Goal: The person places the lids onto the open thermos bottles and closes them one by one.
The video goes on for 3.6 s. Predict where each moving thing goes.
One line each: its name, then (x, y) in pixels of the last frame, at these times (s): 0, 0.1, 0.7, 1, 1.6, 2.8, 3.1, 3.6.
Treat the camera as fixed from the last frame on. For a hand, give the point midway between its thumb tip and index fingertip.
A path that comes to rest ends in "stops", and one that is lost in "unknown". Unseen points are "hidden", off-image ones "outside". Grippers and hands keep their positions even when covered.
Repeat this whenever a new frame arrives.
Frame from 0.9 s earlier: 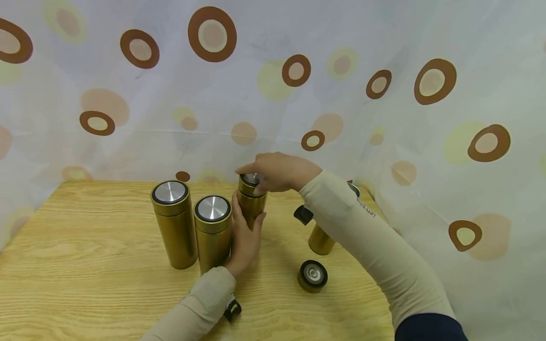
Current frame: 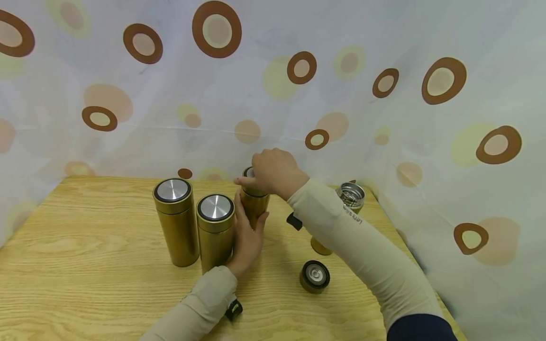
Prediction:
left hand: (260, 197) (260, 197) (260, 197) (259, 197) (260, 196) (260, 198) (257, 199) (269, 207)
right hand: (257, 181) (258, 180) (249, 176) (257, 185) (254, 182) (258, 180) (258, 178) (309, 150)

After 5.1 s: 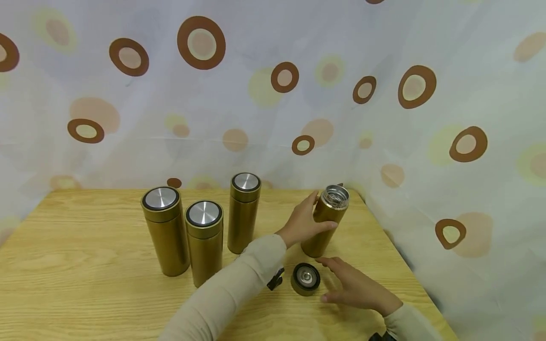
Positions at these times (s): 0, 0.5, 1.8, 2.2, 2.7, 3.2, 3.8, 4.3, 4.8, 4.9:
gold thermos lid with silver top: (305, 278) (305, 279) (345, 260) (368, 224) (360, 184) (340, 187) (338, 191) stops
right hand: (322, 272) (312, 272) (344, 253) (368, 215) (359, 178) (334, 184) (331, 190) stops

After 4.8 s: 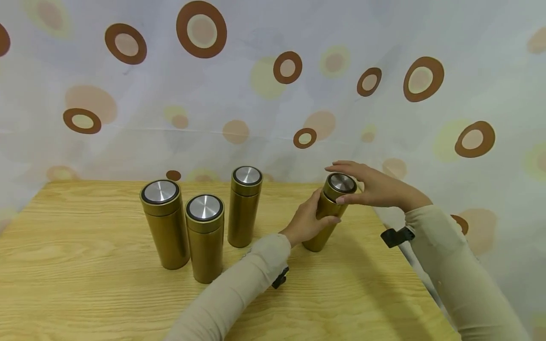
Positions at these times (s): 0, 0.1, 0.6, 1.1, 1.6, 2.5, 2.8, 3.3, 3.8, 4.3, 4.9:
right hand: (336, 185) (334, 187) (334, 186) (336, 184) (338, 184) (336, 186) (335, 185) (337, 183) (330, 171) (342, 187) (335, 184)

